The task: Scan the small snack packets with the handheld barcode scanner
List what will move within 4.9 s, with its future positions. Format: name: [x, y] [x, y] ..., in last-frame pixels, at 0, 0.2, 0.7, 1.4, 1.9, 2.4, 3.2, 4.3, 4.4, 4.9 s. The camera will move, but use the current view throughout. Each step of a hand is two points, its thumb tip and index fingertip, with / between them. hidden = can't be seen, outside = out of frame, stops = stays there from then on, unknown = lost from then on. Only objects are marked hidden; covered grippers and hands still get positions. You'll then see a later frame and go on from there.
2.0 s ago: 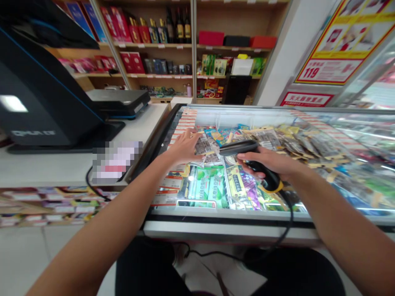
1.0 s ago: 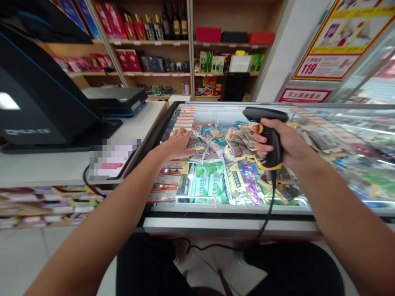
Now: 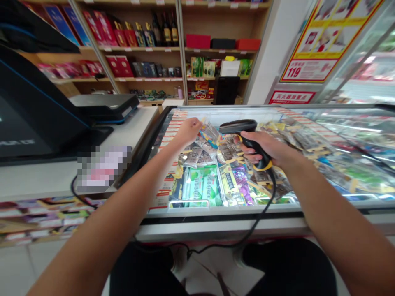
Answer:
black and yellow barcode scanner: [248, 138] [244, 144] [238, 150] [248, 136] [246, 136] [241, 142] [244, 141] [240, 143] [239, 146] [236, 150]
small brown snack packet: [209, 133] [194, 136] [187, 140] [181, 146] [176, 145] hidden hidden hidden hidden hidden
small brown snack packet: hidden hidden hidden [226, 150] [227, 150] [194, 135] [189, 136] [174, 141] [174, 141] hidden
small brown snack packet: hidden hidden hidden hidden hidden hidden hidden [211, 151] [209, 151] [195, 145]
left hand: [200, 125]/[200, 131] [186, 129]/[183, 134] [179, 134]/[179, 139] [183, 155]/[189, 146] [225, 149]/[227, 145] [186, 129]/[186, 125] [181, 129]/[182, 126] [212, 157]/[208, 154] [207, 158]/[207, 149] [189, 137]/[195, 138]
right hand: [239, 134]/[238, 144] [235, 145]/[241, 153] [229, 151]/[239, 158] [237, 135]/[241, 142] [236, 134]/[238, 142] [233, 138]/[237, 152] [235, 134]/[237, 148] [230, 138]/[230, 148] [230, 141]/[230, 151] [228, 150]/[232, 159]

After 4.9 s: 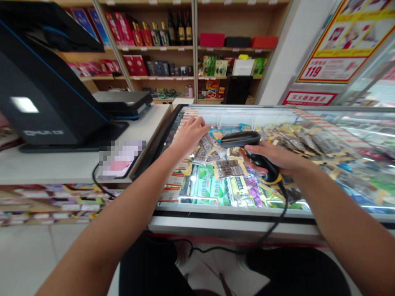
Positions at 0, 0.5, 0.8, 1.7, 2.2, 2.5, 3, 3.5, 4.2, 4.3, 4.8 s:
black and yellow barcode scanner: [251, 149] [254, 147] [252, 144] [253, 146] [255, 142] [255, 142] [259, 145] [261, 145] [259, 159] [259, 158] [261, 145]
small brown snack packet: [206, 142] [210, 143] [212, 148] [213, 147] [193, 133] [192, 134] [185, 138] [185, 138] hidden hidden hidden
small brown snack packet: [229, 169] [229, 169] [229, 169] [229, 169] [229, 169] [229, 169] [229, 169] [229, 172] [220, 158] [220, 159] [199, 135]
left hand: [201, 135]/[207, 136] [199, 135]/[205, 139] [200, 142]/[210, 140] [208, 147]/[217, 136] [185, 128]/[184, 126] [203, 140]/[201, 134] [219, 176]/[218, 160] [220, 184]/[225, 166] [212, 170]/[223, 154] [213, 170]/[224, 155] [203, 143]/[196, 131]
right hand: [243, 148]/[245, 158] [250, 147]/[248, 158] [245, 141]/[246, 153] [245, 145]/[247, 157] [246, 137]/[246, 150] [246, 137]/[247, 149] [257, 143]/[253, 153] [255, 148]/[255, 157] [257, 180]/[273, 175] [257, 180]/[275, 175] [253, 158]/[267, 162]

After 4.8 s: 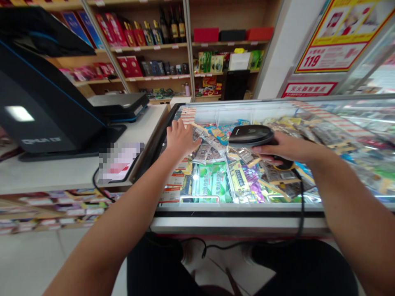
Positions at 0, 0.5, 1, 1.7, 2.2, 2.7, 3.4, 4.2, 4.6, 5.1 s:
black and yellow barcode scanner: [259, 141] [267, 130] [279, 124] [262, 141] [270, 132] [276, 125] [269, 131] [260, 137] [264, 131] [266, 131]
small brown snack packet: hidden [245, 151] [245, 151] [221, 139] [219, 135] [175, 118] [180, 131] hidden hidden hidden
small brown snack packet: hidden hidden hidden hidden hidden hidden [221, 142] [217, 135] [189, 125] hidden
left hand: [202, 142]/[194, 130] [196, 139]/[201, 129] [236, 153]/[230, 145] [215, 137]/[215, 140] [207, 130]/[207, 132] [188, 123]/[182, 116] [219, 142]/[219, 143] [209, 129]/[210, 135] [186, 121]/[189, 123] [212, 143]/[214, 135]
right hand: [251, 154]/[266, 158] [258, 137]/[263, 142] [268, 118]/[268, 130] [253, 153]/[268, 155] [258, 139]/[267, 144] [261, 125]/[264, 133] [257, 134]/[260, 140] [249, 152]/[265, 156] [253, 140]/[261, 148] [254, 138]/[259, 144]

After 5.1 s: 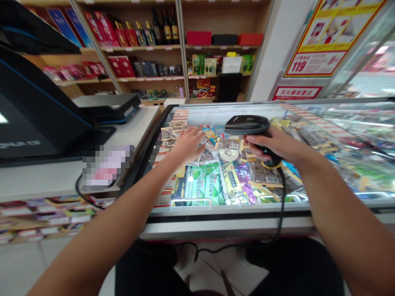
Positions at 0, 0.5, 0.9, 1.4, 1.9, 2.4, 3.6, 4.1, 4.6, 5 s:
black and yellow barcode scanner: [254, 133] [251, 144] [250, 142] [258, 133] [258, 132] [269, 125] [259, 135] [260, 132] [259, 131] [281, 120]
small brown snack packet: hidden [218, 147] [217, 147] [181, 111] [175, 124] [175, 125] hidden hidden hidden hidden
small brown snack packet: hidden hidden hidden hidden hidden hidden [207, 130] [197, 122] [179, 127] [172, 123]
left hand: [204, 145]/[206, 137] [223, 167]/[225, 151] [222, 162]/[225, 151] [170, 112]/[172, 110] [164, 124]/[162, 125] [226, 151]/[229, 143] [197, 129]/[197, 124] [190, 120]/[188, 114] [191, 134]/[184, 127] [217, 151]/[218, 139]
right hand: [243, 141]/[249, 146] [243, 155]/[260, 157] [243, 153]/[258, 155] [246, 138]/[260, 147] [247, 138]/[258, 145] [260, 124]/[260, 131] [255, 140]/[258, 146] [254, 135]/[256, 142] [250, 134]/[253, 143] [277, 112]/[261, 123]

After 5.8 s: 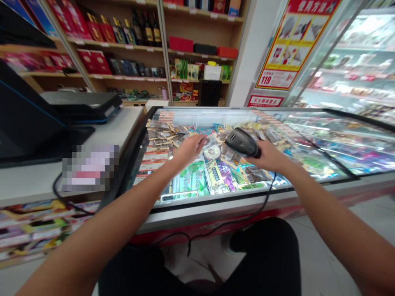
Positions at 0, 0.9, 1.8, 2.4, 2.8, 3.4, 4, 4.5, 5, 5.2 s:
black and yellow barcode scanner: [246, 145] [216, 149] [225, 140] [234, 123] [236, 121] [227, 142] [230, 134] [231, 132] [232, 141] [232, 140]
small brown snack packet: [210, 141] [188, 154] [190, 146] [189, 145] [185, 148] hidden hidden hidden hidden hidden
small brown snack packet: hidden hidden hidden [232, 153] [231, 153] [201, 148] [193, 146] [183, 144] hidden hidden
small brown snack packet: hidden hidden hidden hidden hidden hidden [227, 148] [218, 149] [205, 146] [205, 146]
left hand: [205, 142]/[206, 143] [192, 150]/[191, 152] [189, 150]/[188, 146] [198, 156]/[197, 152] [235, 185]/[236, 165] [196, 162]/[200, 158] [199, 156]/[196, 150] [217, 171]/[217, 153] [208, 173]/[207, 150] [209, 176]/[208, 151]
right hand: [242, 158]/[244, 153] [222, 157]/[227, 155] [223, 153]/[225, 150] [227, 135]/[231, 136] [228, 131]/[231, 132] [227, 152]/[235, 152] [223, 143]/[229, 143] [224, 140]/[232, 145] [228, 149]/[239, 152] [228, 149]/[240, 152]

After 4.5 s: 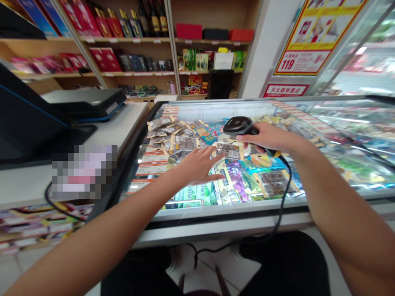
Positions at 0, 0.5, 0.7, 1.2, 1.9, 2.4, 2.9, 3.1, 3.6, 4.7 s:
black and yellow barcode scanner: [244, 130] [246, 141] [246, 141] [247, 141] [260, 118] [259, 118] [240, 131] [235, 130] [246, 132] hidden
small brown snack packet: [228, 150] [211, 147] [212, 147] [212, 148] [198, 142] hidden hidden hidden hidden hidden
small brown snack packet: hidden hidden hidden hidden hidden [212, 151] [212, 151] [212, 151] [208, 148] [199, 142]
left hand: [225, 178]/[225, 155] [214, 179]/[214, 151] [215, 183]/[215, 152] [217, 185]/[218, 154] [233, 165]/[229, 144] [225, 159]/[218, 146] [200, 153]/[195, 148] [206, 158]/[203, 145] [205, 161]/[198, 146] [193, 151]/[193, 135]
right hand: [234, 139]/[246, 145] [240, 152]/[254, 155] [240, 153]/[256, 156] [242, 152]/[255, 154] [245, 118]/[246, 125] [245, 121]/[246, 128] [230, 143]/[237, 144] [228, 145]/[231, 145] [240, 145]/[247, 148] unknown

